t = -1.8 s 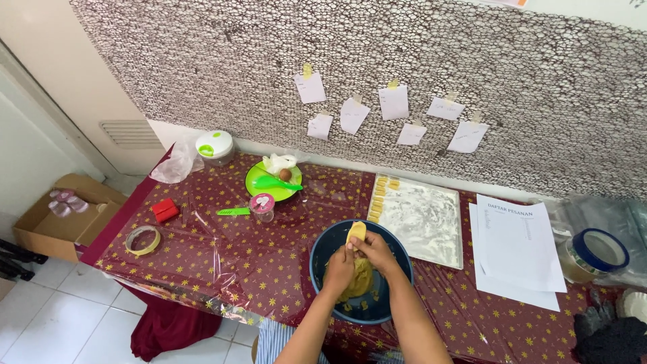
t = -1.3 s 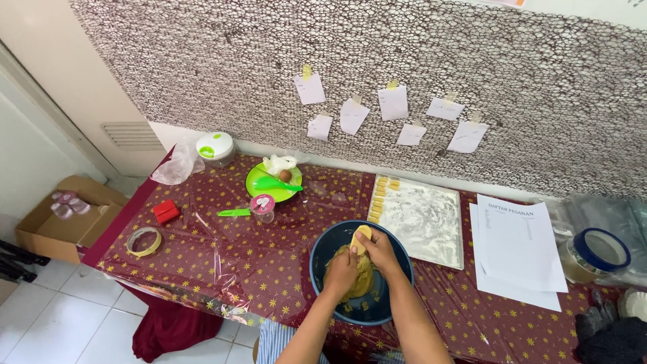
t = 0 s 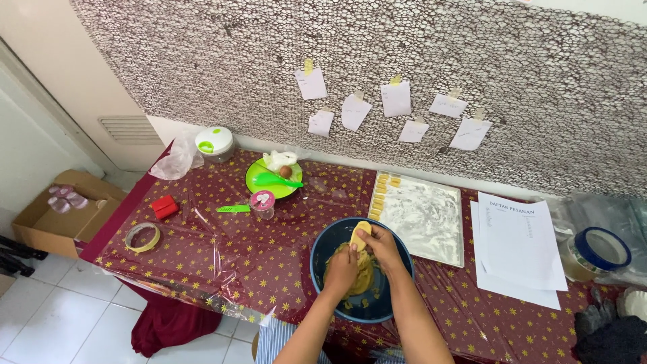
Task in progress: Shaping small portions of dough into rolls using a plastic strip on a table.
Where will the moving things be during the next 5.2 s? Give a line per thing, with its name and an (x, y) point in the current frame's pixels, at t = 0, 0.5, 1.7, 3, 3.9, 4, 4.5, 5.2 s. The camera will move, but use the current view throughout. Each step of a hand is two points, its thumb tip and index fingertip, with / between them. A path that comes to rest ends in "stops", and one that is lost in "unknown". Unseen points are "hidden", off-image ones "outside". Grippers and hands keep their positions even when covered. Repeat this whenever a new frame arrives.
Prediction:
small piece of yellow dough: (360, 235) (355, 231) (359, 236) (366, 241) (360, 237) (361, 238) (366, 240) (366, 247)
right hand: (355, 228)/(356, 233) (353, 233)/(354, 237) (358, 229)/(357, 233) (367, 224)/(365, 232) stops

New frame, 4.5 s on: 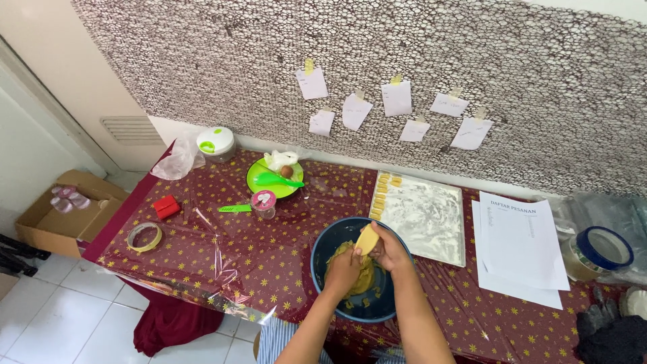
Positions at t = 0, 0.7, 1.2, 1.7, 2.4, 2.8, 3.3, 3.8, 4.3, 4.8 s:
small piece of yellow dough: (367, 240) (368, 246) (365, 248) (364, 247) (365, 246) (355, 239) (352, 236) (355, 235) (360, 237) (360, 239)
left hand: (358, 247)/(359, 264) (353, 241)/(358, 270) (346, 239)/(354, 271) (346, 238)/(352, 271) (346, 238)/(357, 266) (335, 240)/(351, 267) (330, 238)/(351, 262) (338, 239)/(354, 261) (367, 254)/(370, 263) (378, 263)/(373, 275)
right hand: (371, 221)/(364, 232) (368, 223)/(363, 236) (364, 225)/(367, 245) (362, 226)/(367, 246) (357, 233)/(359, 246) (357, 233)/(358, 235) (372, 218)/(363, 228) (370, 219)/(357, 226) (366, 220)/(357, 232) (371, 222)/(363, 238)

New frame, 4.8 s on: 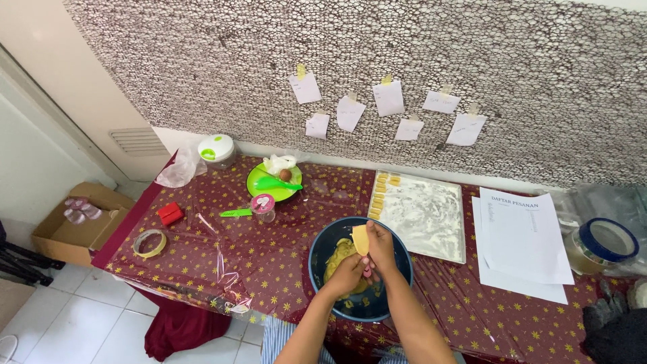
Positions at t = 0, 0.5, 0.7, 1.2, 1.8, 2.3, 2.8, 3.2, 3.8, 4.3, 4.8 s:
small piece of yellow dough: (360, 240) (362, 239) (362, 239) (364, 240) (365, 242) (366, 238) (358, 231) (361, 231) (367, 237) (357, 242) (353, 259)
pink plastic strip mold: (365, 258) (365, 258) (365, 258) (367, 260) (367, 260) (364, 257) (355, 247) (355, 247) (358, 250) (340, 241) (340, 249)
left hand: (377, 263)/(373, 275) (369, 258)/(373, 270) (373, 262)/(374, 270) (371, 260)/(375, 271) (369, 260)/(373, 271) (367, 255)/(371, 267) (356, 248)/(363, 256) (358, 247)/(364, 247) (356, 257)/(358, 249) (333, 238)/(337, 234) (334, 237)/(340, 235)
right hand: (370, 222)/(364, 239) (385, 218)/(365, 233) (370, 219)/(361, 235) (377, 219)/(364, 238) (371, 219)/(363, 239) (365, 222)/(354, 239) (368, 228)/(362, 238) (354, 238)/(354, 236) (380, 216)/(365, 228) (371, 223)/(363, 231) (343, 249)/(346, 252)

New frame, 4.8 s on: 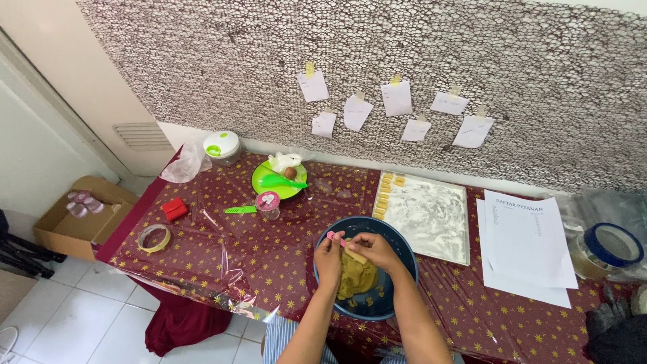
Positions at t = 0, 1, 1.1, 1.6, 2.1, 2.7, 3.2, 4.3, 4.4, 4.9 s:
right hand: (345, 245)/(348, 248) (352, 236)/(361, 255) (352, 236)/(359, 253) (348, 244)/(352, 252) (347, 243)/(350, 251) (347, 242)/(354, 254) (350, 238)/(348, 248) (350, 240)/(351, 254) (351, 239)/(354, 258) (350, 240)/(360, 264)

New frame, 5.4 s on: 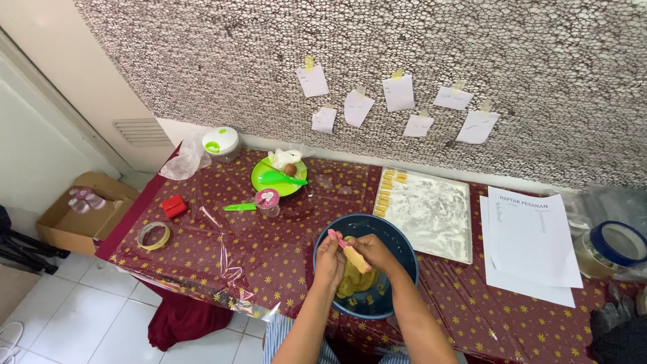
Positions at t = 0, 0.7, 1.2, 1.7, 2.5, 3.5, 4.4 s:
small piece of yellow dough: (357, 260) (352, 250) (348, 247) (347, 248) (347, 245) (345, 227) (356, 223)
pink plastic strip mold: (343, 245) (338, 240) (334, 238) (334, 239) (333, 237) (329, 232) (356, 239)
left hand: (331, 232)/(340, 236) (324, 230)/(335, 233) (320, 228)/(332, 230) (320, 228)/(331, 229) (318, 228)/(329, 225) (320, 228)/(324, 232) (359, 239)/(359, 237)
right hand: (346, 238)/(358, 257) (352, 232)/(350, 236) (349, 236)/(352, 243) (346, 239)/(350, 244) (352, 233)/(352, 233) (360, 240)/(354, 232) (366, 225)/(364, 216)

